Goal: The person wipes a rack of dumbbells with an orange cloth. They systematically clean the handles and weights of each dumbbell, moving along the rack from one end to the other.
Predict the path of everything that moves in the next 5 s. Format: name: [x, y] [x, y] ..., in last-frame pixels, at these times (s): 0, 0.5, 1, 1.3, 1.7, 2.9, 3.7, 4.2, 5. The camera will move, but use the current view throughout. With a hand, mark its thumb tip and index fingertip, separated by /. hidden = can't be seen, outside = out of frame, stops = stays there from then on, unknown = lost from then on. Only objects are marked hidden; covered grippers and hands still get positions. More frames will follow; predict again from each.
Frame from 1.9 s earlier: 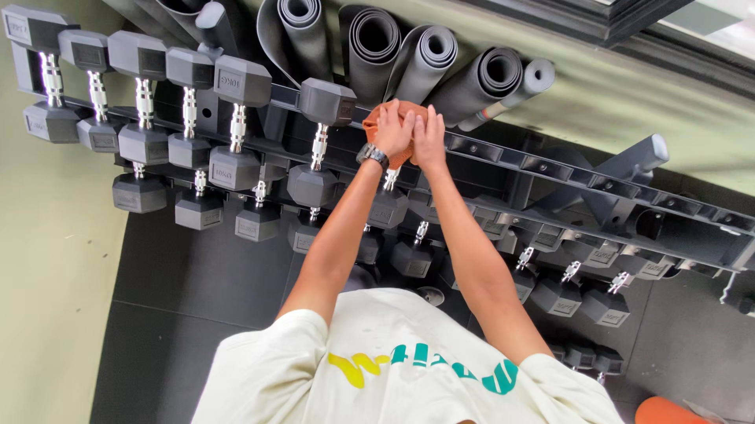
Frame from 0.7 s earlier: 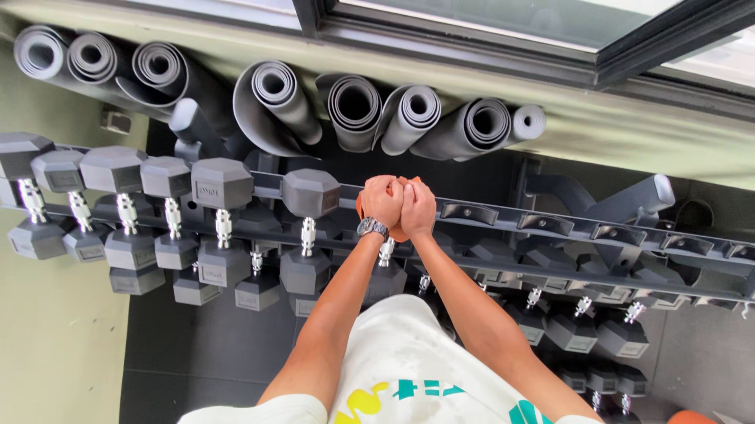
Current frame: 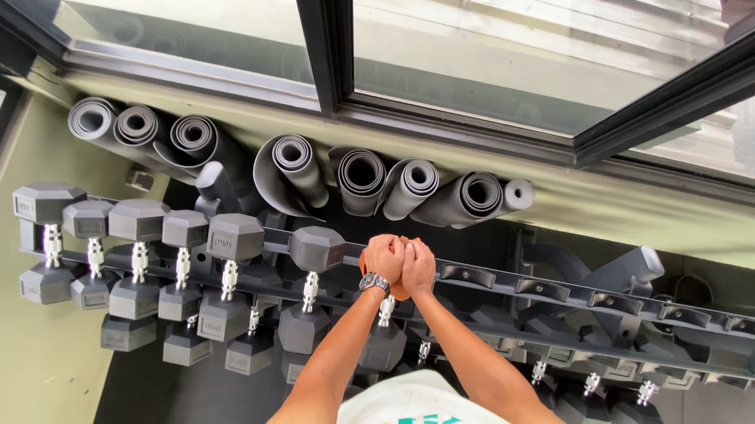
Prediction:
orange cloth: [393, 270] [396, 277] [381, 334] [378, 338] [380, 342] outside outside outside outside
left hand: [398, 239]/[398, 241] [397, 242]/[392, 247] [380, 327]/[363, 311] [379, 323]/[372, 308] [379, 343]/[359, 318] outside outside outside outside
right hand: [409, 243]/[405, 241] [410, 254]/[407, 249] [385, 335]/[400, 319] [383, 334]/[390, 315] [382, 352]/[404, 327] outside outside outside outside

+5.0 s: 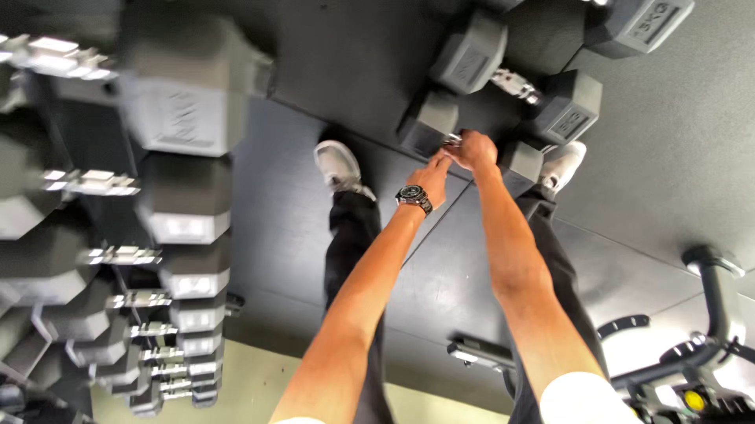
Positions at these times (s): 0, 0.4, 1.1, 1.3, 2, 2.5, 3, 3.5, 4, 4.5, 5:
orange cloth: [380, 261] [368, 280] [285, 413] outside outside outside [79, 415] [255, 375] [367, 230] [435, 143] [364, 285]
black hex dumbbell: [470, 146] [435, 285] outside outside outside outside outside stops
black hex dumbbell: [516, 85] [516, 85] [516, 85] [516, 85] [516, 85] [516, 85] [516, 85] [516, 85] [516, 85] [490, 113] [427, 216]
left hand: [436, 180]/[448, 151] [367, 257]/[374, 249] [249, 410]/[269, 381] outside/[236, 392] outside outside outside [266, 367]/[260, 327] [471, 166]/[481, 145] [429, 147]/[438, 118] [367, 252]/[365, 237]
right hand: [445, 149]/[459, 142] [410, 271]/[423, 266] [243, 394]/[252, 390] [199, 399]/[218, 384] outside outside outside [329, 298]/[335, 287] [484, 158]/[495, 148] [459, 116]/[478, 111] [416, 207]/[436, 192]

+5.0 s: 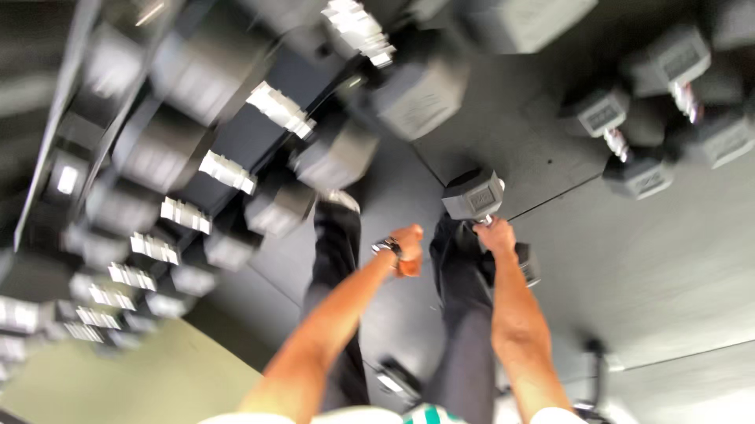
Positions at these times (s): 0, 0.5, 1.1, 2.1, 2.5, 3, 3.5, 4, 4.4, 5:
orange cloth: [408, 265] [339, 335] [5, 233] [18, 225] [207, 235] [724, 298] [739, 251] [527, 158] [522, 170] [546, 241]
black hex dumbbell: [491, 231] [340, 304] outside outside outside stops
black hex dumbbell: [617, 144] [617, 144] [617, 144] [617, 144] [617, 144] [617, 144] [617, 144] [577, 151] [591, 149] [621, 238]
left hand: [425, 240]/[422, 229] [343, 314]/[356, 284] outside outside [151, 206]/[142, 183] outside outside [561, 160]/[566, 136] [554, 188]/[550, 181] [614, 197]/[605, 182]
right hand: [472, 222]/[486, 217] [356, 260]/[361, 258] outside outside/[4, 120] [431, 230]/[460, 240] outside [727, 231]/[720, 220] [579, 163]/[585, 151] [599, 147]/[600, 143] [593, 230]/[604, 214]

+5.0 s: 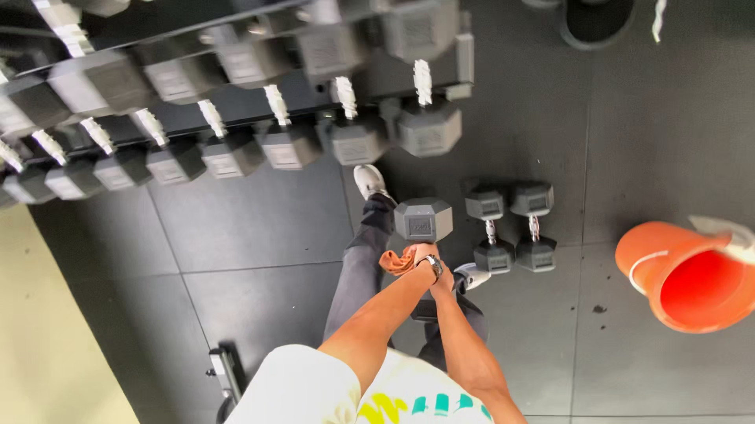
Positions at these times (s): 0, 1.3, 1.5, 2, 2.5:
orange cloth: [398, 260] [198, 37] [204, 38] [193, 33] [436, 200]
black hex dumbbell: [427, 261] outside outside outside outside
left hand: [436, 248]/[437, 242] [246, 24]/outside [249, 21]/outside [251, 15]/[244, 6] [455, 203]/[466, 197]
right hand: [421, 261]/[430, 258] [209, 40]/[234, 20] [212, 45]/[228, 19] [383, 190]/[393, 196] [449, 253]/[447, 252]

